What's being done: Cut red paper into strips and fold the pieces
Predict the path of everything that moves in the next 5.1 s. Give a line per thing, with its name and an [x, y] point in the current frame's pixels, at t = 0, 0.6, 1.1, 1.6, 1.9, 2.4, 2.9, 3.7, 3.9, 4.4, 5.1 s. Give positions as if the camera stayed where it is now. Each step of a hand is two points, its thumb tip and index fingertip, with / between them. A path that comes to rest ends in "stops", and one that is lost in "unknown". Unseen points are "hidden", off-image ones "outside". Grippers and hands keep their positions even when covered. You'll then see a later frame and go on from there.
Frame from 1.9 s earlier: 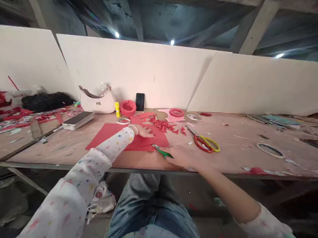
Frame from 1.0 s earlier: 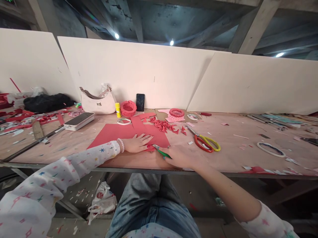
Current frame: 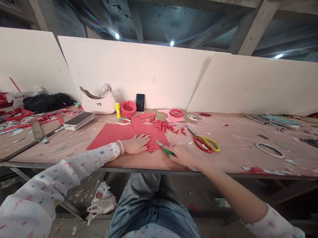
left hand: [148, 147]/[152, 139] [147, 146]/[150, 138] [147, 146]/[150, 138] [147, 141]/[150, 138] [146, 141]/[149, 136] [147, 143]/[152, 137] unknown
right hand: [172, 154]/[163, 144] [175, 157]/[163, 150] [175, 158]/[163, 151] [172, 156]/[160, 148] [171, 153]/[159, 146] [165, 154]/[156, 148] [167, 152]/[158, 148] [168, 153]/[161, 150] [168, 152]/[161, 149] [166, 156]/[161, 152] [164, 152]/[161, 151]

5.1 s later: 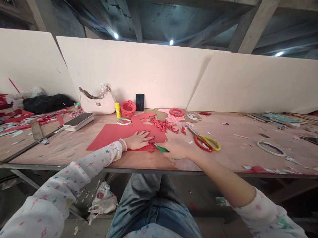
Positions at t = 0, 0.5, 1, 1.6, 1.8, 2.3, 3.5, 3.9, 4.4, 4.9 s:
green utility knife: [162, 149] [163, 149] [163, 148] [165, 147] [167, 147] [169, 148] [161, 147] [161, 147] [160, 146] [160, 144]
right hand: [166, 152]/[162, 151] [166, 152]/[163, 152] [167, 153]/[162, 150] [170, 152]/[163, 149] [172, 153]/[165, 149] [175, 154]/[165, 149] [164, 150]/[160, 149] [164, 150]/[160, 148] [163, 149]/[159, 147] [162, 147]/[157, 143]

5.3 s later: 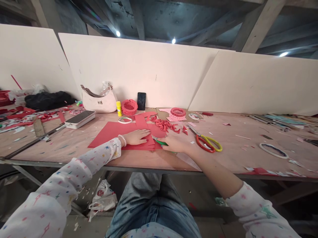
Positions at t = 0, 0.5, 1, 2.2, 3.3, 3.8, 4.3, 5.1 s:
left hand: [148, 140]/[151, 133] [146, 138]/[150, 132] [146, 139]/[149, 131] [145, 139]/[149, 132] [146, 144]/[148, 131] [147, 141]/[148, 131] [147, 139]/[149, 131] [143, 133]/[146, 130]

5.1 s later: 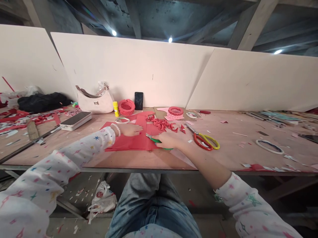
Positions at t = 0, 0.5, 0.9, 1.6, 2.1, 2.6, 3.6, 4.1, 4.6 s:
green utility knife: [156, 140] [155, 139] [155, 139] [155, 137] [155, 136] [154, 135] [153, 132] stops

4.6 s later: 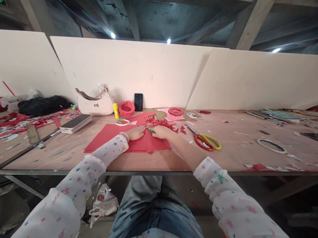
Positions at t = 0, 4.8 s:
green utility knife: [152, 132] [156, 144]
right hand: [153, 134]/[153, 133] [158, 148]/[158, 147]

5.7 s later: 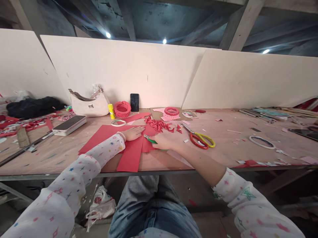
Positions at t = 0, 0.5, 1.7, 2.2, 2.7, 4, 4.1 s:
green utility knife: [152, 141] [151, 140] [149, 136] [149, 134] hidden hidden [175, 137]
wide red paper strip: [132, 151] [133, 150] [132, 150] [132, 150] [133, 150] [139, 146] [140, 146]
left hand: [142, 133]/[145, 128] [142, 133]/[145, 129] [142, 134]/[144, 128] [142, 134]/[145, 128] [142, 134]/[145, 128] [135, 130]/[137, 128] [135, 129]/[135, 127]
right hand: [155, 144]/[152, 141] [152, 143]/[155, 142] [150, 139]/[153, 139] [150, 137]/[153, 138] unknown

